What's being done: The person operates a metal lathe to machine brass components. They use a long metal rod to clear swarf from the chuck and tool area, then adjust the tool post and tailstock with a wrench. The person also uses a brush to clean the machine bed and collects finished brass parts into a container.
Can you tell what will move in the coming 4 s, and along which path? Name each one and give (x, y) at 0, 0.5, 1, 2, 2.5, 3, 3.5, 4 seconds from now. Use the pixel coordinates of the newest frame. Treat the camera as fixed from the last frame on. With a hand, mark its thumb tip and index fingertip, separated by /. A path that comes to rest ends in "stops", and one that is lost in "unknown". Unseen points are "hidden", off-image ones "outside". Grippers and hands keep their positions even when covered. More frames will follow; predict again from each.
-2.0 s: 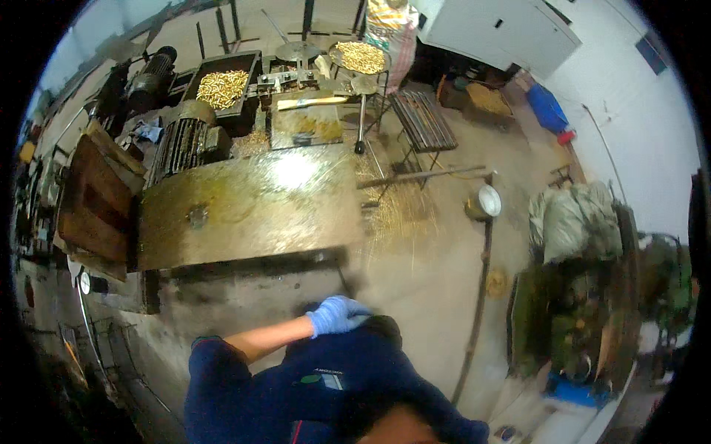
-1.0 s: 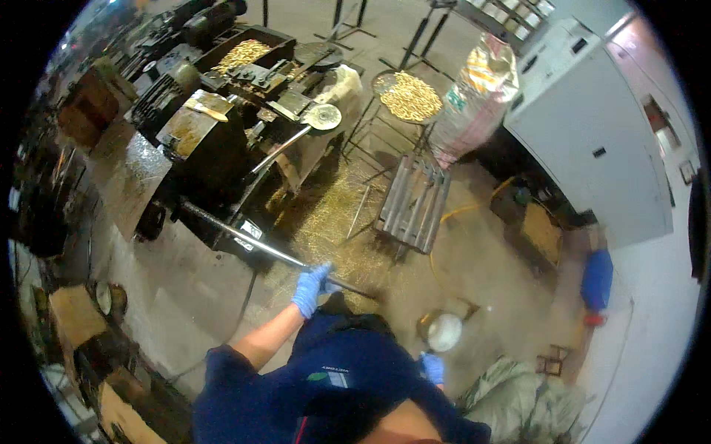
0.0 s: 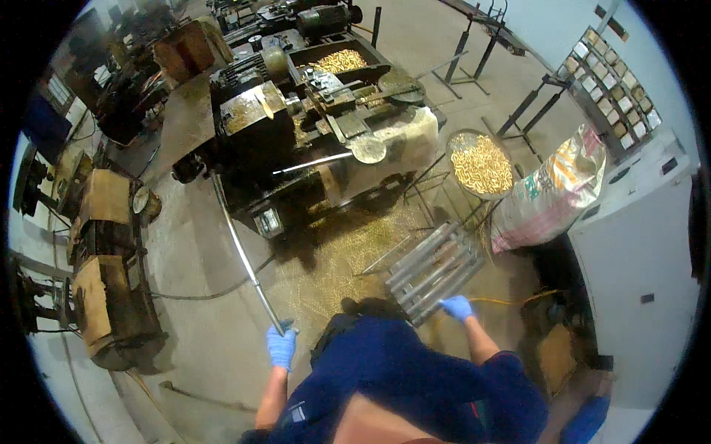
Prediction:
long metal lever rod: (247, 264) (243, 262) (237, 254) (242, 290) (244, 290) (242, 277) stops
left hand: (293, 329)/(291, 321) (295, 339)/(295, 329) (271, 297)/(270, 289) (278, 330)/(276, 323) (278, 325)/(276, 319) (278, 316)/(276, 308) stops
right hand: (438, 302)/(444, 310) (435, 265)/(445, 269) (413, 228)/(420, 231) (419, 190)/(424, 195) (419, 190)/(424, 197) (424, 199)/(426, 199) (421, 194)/(427, 197) (419, 191)/(426, 198)

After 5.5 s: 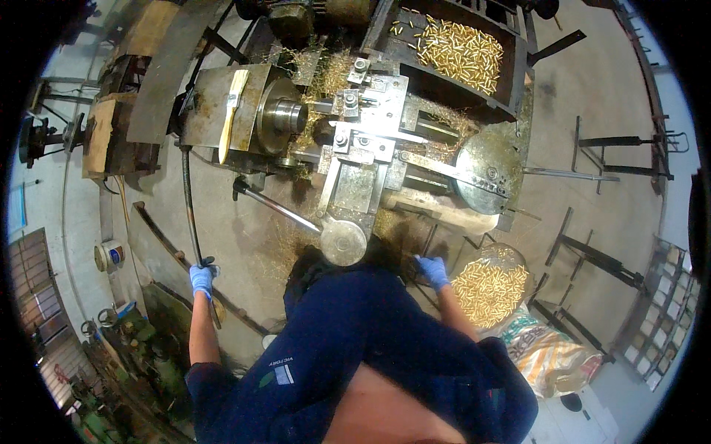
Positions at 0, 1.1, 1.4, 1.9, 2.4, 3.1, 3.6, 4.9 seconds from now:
left hand: (208, 268)/(211, 258) (208, 265)/(211, 255) (208, 266)/(211, 255) (208, 265)/(211, 255) (208, 265)/(211, 254) (212, 262)/(213, 252) (212, 264)/(213, 253) (279, 195)/(283, 190)
right hand: (413, 259)/(417, 264) (412, 256)/(418, 262) (411, 250)/(418, 253) (411, 249)/(418, 254) (411, 249)/(418, 258) (410, 249)/(414, 258) (409, 250)/(415, 256) (540, 149)/(540, 158)

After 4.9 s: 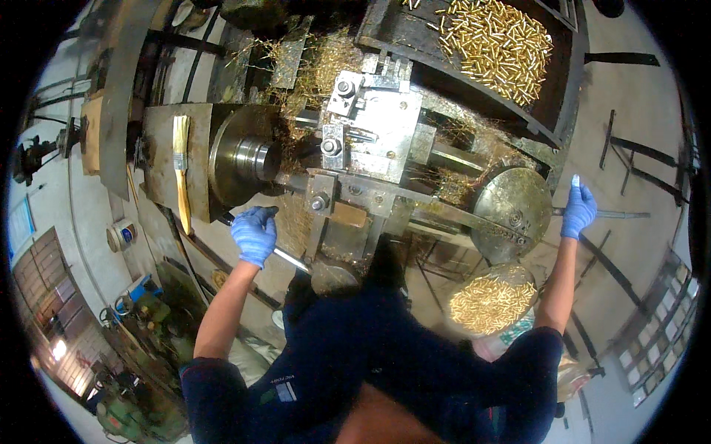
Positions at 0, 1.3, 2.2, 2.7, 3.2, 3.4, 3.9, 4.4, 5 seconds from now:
chrome lever with black knob: (272, 248) (288, 221) (283, 219) (273, 226) stops
left hand: (270, 217)/(274, 210) (289, 209)/(292, 200) (279, 199)/(282, 190) (272, 203)/(272, 194) stops
right hand: (577, 176)/(574, 183) (514, 261)/(515, 257) (491, 284)/(492, 279) (569, 178)/(570, 177) (561, 175)/(559, 177) (568, 181)/(567, 180) (568, 222)/(568, 220) (560, 225)/(559, 223) (550, 224)/(548, 222)

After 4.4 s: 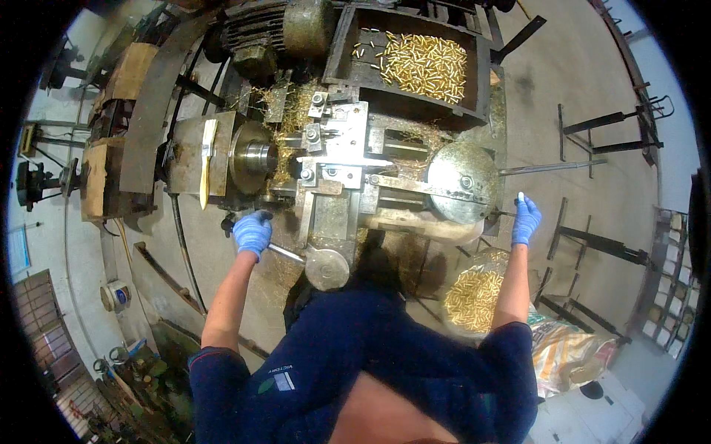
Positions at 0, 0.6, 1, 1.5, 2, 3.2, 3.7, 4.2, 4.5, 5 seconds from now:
chrome lever with black knob: (268, 244) (267, 245) (267, 245) (267, 247) (255, 242) (265, 251) (269, 249) (274, 238) (281, 233) (281, 232)
steel ring wrench: hidden hidden hidden hidden hidden hidden (507, 210) (530, 234) (536, 263) (465, 248)
left hand: (266, 220)/(267, 216) (266, 220)/(267, 217) (266, 221)/(267, 216) (263, 221)/(264, 218) (258, 218)/(256, 217) (263, 225)/(266, 221) (266, 224)/(268, 221) (274, 217)/(274, 212) (281, 222)/(283, 216) (280, 222)/(282, 215)
right hand: (520, 195)/(519, 195) (511, 198)/(510, 198) (510, 200)/(508, 202) (508, 201)/(506, 204) (492, 193)/(493, 195) (485, 194)/(489, 194) (502, 219)/(511, 221) (523, 254)/(532, 264) (501, 276)/(501, 285) (428, 259)/(449, 269)

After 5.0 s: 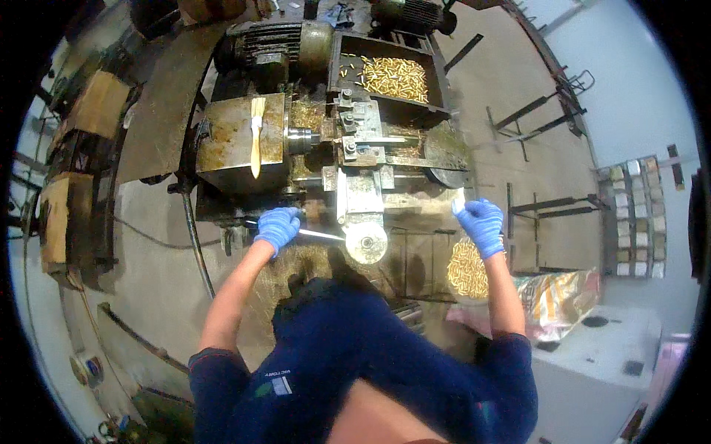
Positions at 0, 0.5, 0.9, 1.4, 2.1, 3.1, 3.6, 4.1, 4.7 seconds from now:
chrome lever with black knob: (298, 231) (297, 235) (297, 237) (298, 231) (298, 230) (302, 228) (295, 235) (289, 243) (295, 242)
steel ring wrench: (473, 191) (419, 139) (396, 160) (395, 168) (404, 167) (397, 158) (392, 129) (369, 116) (347, 112)
left hand: (298, 220)/(295, 215) (304, 221)/(295, 224) (305, 221)/(295, 227) (311, 217)/(302, 219) (312, 217)/(299, 223) (308, 215)/(293, 222) (304, 223)/(290, 234) (298, 232)/(286, 245) (302, 230)/(291, 245)
right hand: (451, 207)/(465, 215) (433, 181)/(446, 183) (422, 190)/(439, 188) (419, 207)/(432, 203) (482, 172)/(467, 167) (473, 153)/(453, 156) (452, 86)/(439, 94) (400, 58)/(390, 62) (347, 49)/(341, 59)

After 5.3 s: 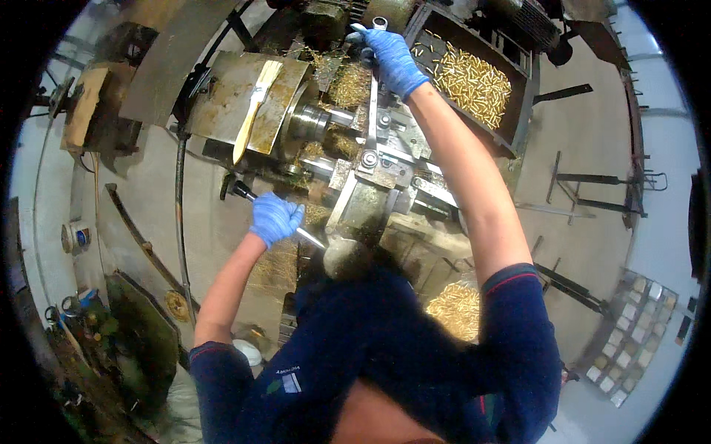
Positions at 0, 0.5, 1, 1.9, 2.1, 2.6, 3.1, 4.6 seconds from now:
steel ring wrench: (373, 94) (364, 90) (389, 76) (491, 119) stops
left hand: (302, 208)/(286, 217) (337, 173)/(335, 161) (349, 155)/(349, 130) (351, 147)/(363, 134) (352, 145)/(362, 137) (352, 150)/(360, 137) (354, 145)/(359, 141) (351, 144)/(356, 143)
right hand: (357, 30)/(351, 36) (344, 34)/(329, 42) (412, 3)/(398, 8) (498, 136)/(498, 129) (411, 193)/(411, 169) (401, 187)/(394, 168) stops

